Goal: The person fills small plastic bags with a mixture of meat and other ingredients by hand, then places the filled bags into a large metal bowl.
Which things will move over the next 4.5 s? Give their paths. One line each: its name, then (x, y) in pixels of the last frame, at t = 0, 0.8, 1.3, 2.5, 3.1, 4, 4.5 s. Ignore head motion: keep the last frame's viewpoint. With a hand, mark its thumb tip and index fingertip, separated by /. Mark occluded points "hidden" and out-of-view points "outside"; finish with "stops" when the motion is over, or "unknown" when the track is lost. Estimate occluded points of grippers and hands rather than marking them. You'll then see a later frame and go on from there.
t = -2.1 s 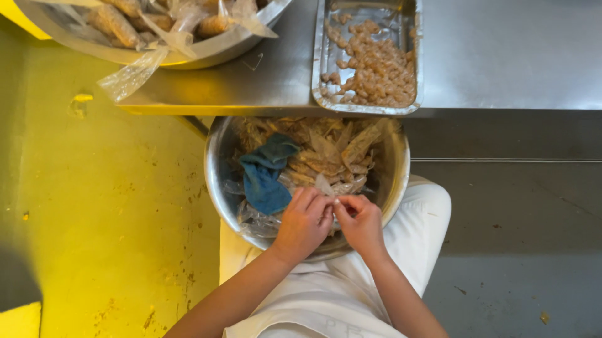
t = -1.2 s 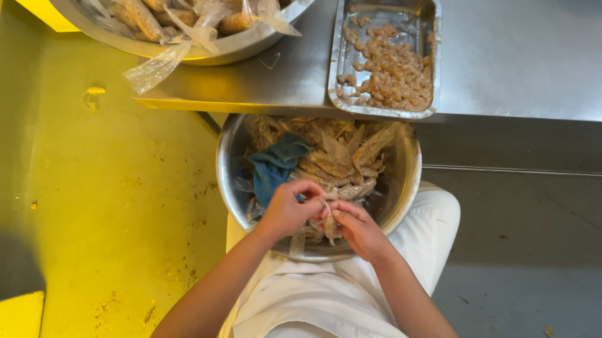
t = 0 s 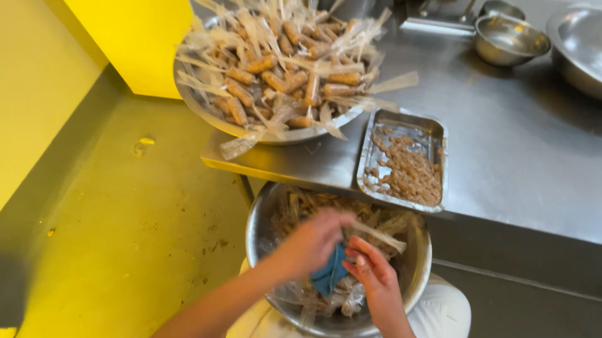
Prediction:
small filled plastic bag: hidden hidden hidden (346, 293) (361, 278) (377, 257) (358, 264)
left hand: (340, 238)/(358, 223) (279, 103)/(268, 110) (333, 217)/(337, 206) (331, 215)/(337, 232) (357, 278)/(359, 273) (368, 259)/(371, 223) (360, 246)/(363, 252)
right hand: (360, 259)/(354, 241) (332, 282)/(324, 279) (363, 273)/(360, 266) (352, 277)/(345, 277) (357, 282)/(357, 285) (379, 262)/(378, 263) (362, 262)/(362, 258)

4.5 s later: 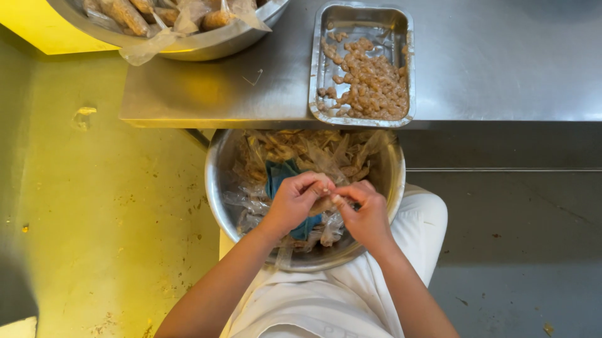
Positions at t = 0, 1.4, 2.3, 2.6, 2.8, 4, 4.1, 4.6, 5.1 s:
blue cloth: (285, 188) (285, 188) (293, 188) (310, 209) (306, 208) (293, 193) stops
small filled plastic bag: (326, 202) (327, 224) (339, 221) (323, 208) (316, 218) hidden hidden hidden hidden
small filled plastic bag: hidden hidden hidden hidden hidden (331, 224) (331, 227) (335, 213) (441, 228)
left hand: (326, 183)/(330, 189) (323, 223)/(321, 219) (311, 217)/(311, 211) (319, 208)/(318, 207) (295, 192)/(299, 198) (312, 152)/(318, 163) (308, 152)/(316, 162) (327, 211)/(331, 202) (343, 110)/(342, 117)
right hand: (332, 198)/(331, 195) (331, 220)/(337, 211) (337, 217)/(331, 216) (324, 217)/(320, 218) (313, 221)/(311, 222) (332, 205)/(324, 207) (332, 210)/(322, 213) (331, 209)/(330, 217) (450, 221)/(436, 232)

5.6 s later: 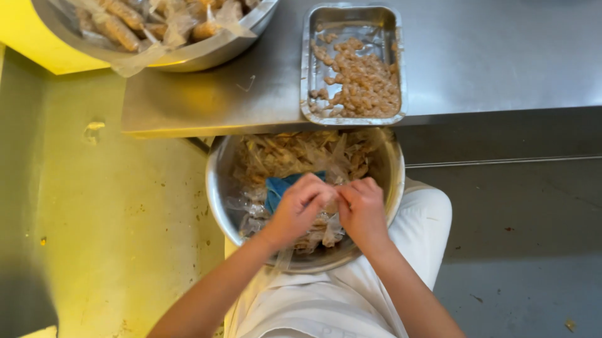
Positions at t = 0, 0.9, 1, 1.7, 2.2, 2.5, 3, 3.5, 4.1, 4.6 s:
blue cloth: (283, 190) (283, 190) (283, 190) (283, 190) (283, 190) (283, 190) (283, 190) (309, 201) (290, 190) (290, 190)
small filled plastic bag: (335, 193) (338, 187) (335, 185) (337, 203) (332, 220) (328, 228) (330, 238) (320, 220) (306, 157) hidden
left hand: (330, 195)/(337, 194) (266, 126)/(265, 123) (286, 135)/(285, 134) (285, 128)/(291, 126) (329, 218)/(326, 219) (327, 225)/(325, 222) (312, 199)/(316, 196) (316, 208)/(317, 209) (293, 173)/(300, 159) (318, 207)/(320, 203)
right hand: (335, 195)/(336, 194) (356, 180)/(355, 178) (352, 178)/(352, 176) (350, 201)/(350, 198) (339, 213)/(340, 205) (329, 221)/(334, 219) (333, 225)/(326, 227) (317, 216)/(315, 218) (360, 158)/(374, 159) (361, 147)/(365, 146)

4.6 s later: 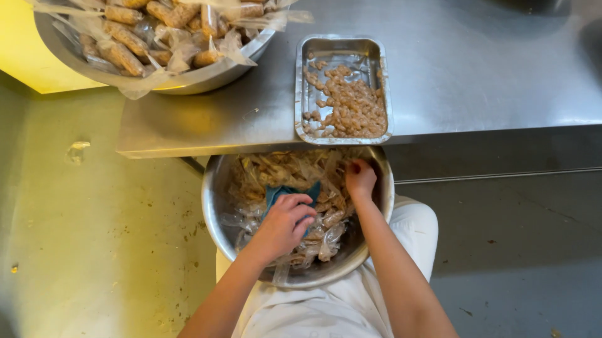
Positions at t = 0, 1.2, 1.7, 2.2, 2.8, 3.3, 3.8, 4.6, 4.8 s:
small filled plastic bag: hidden (331, 224) (373, 219) (361, 208) (322, 238) (320, 230) (335, 208) (337, 216) (331, 234)
left hand: (312, 220)/(314, 216) (327, 229)/(339, 210) (352, 208)/(348, 208) (307, 189)/(317, 162) (316, 210)/(320, 224) (257, 142)/(251, 117) (322, 205)/(316, 208) (327, 234)/(328, 228) (319, 237)/(318, 238)
right hand: (350, 163)/(354, 163) (328, 224)/(326, 236) (381, 228)/(377, 238) (365, 217)/(365, 216) (332, 212)/(328, 222) (336, 220)/(332, 219) (340, 199)/(338, 202) (342, 224)/(341, 219) (337, 233)/(335, 224)

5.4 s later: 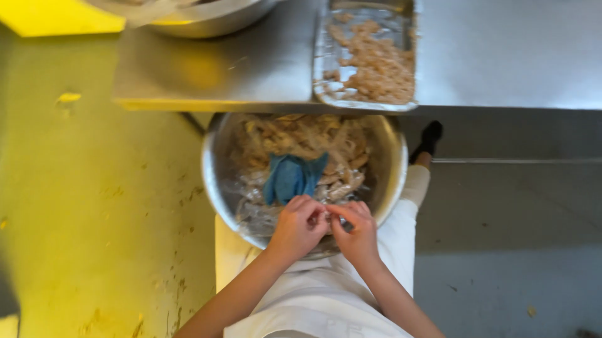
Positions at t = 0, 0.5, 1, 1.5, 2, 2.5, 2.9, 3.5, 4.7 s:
blue cloth: (293, 177) (303, 176) (307, 176) (279, 165) stops
small filled plastic bag: (328, 219) (337, 218) (302, 206) (304, 174) hidden hidden hidden hidden hidden
small filled plastic bag: hidden hidden hidden hidden (335, 186) (337, 210) (344, 193) (403, 193) (321, 203)
left hand: (324, 216)/(324, 214) (303, 191)/(300, 188) (270, 167)/(275, 181) (295, 177)/(303, 170) (343, 168)/(339, 160) (289, 141)/(290, 125) (341, 197)/(340, 193) (313, 106)/(343, 83) (254, 80)/(256, 81)
right hand: (332, 215)/(326, 209) (337, 204)/(331, 203) (302, 213)/(299, 219) (340, 171)/(346, 167) (343, 172)/(335, 169) (341, 198)/(333, 207) (340, 197)/(338, 200) (407, 199)/(395, 205) (334, 198)/(332, 197)

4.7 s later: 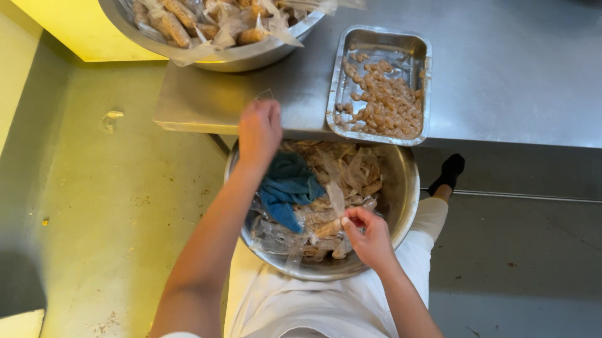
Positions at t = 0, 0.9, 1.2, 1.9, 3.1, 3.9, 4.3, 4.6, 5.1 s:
blue cloth: (288, 188) (288, 188) (288, 188) (288, 188) (288, 188) (292, 178) (312, 192) (320, 202) (317, 203)
small filled plastic bag: (331, 225) (359, 198) (347, 216) (347, 234) (337, 233) (344, 241) (331, 216) (328, 212) outside
left hand: (277, 109)/(279, 110) (357, 199)/(357, 196) (281, 96)/(282, 91) (345, 232)/(344, 227) (333, 229)/(329, 228) (303, 203)/(306, 194) (327, 215)/(327, 204) (307, 200)/(313, 187) (293, 83)/(282, 20)
right hand: (344, 222)/(342, 220) (361, 199)/(361, 194) (360, 214)/(361, 209) (353, 227)/(360, 222) (341, 233)/(343, 228) (346, 223)/(337, 223) (331, 218)/(329, 223) (332, 219)/(328, 224) (368, 171)/(369, 161)

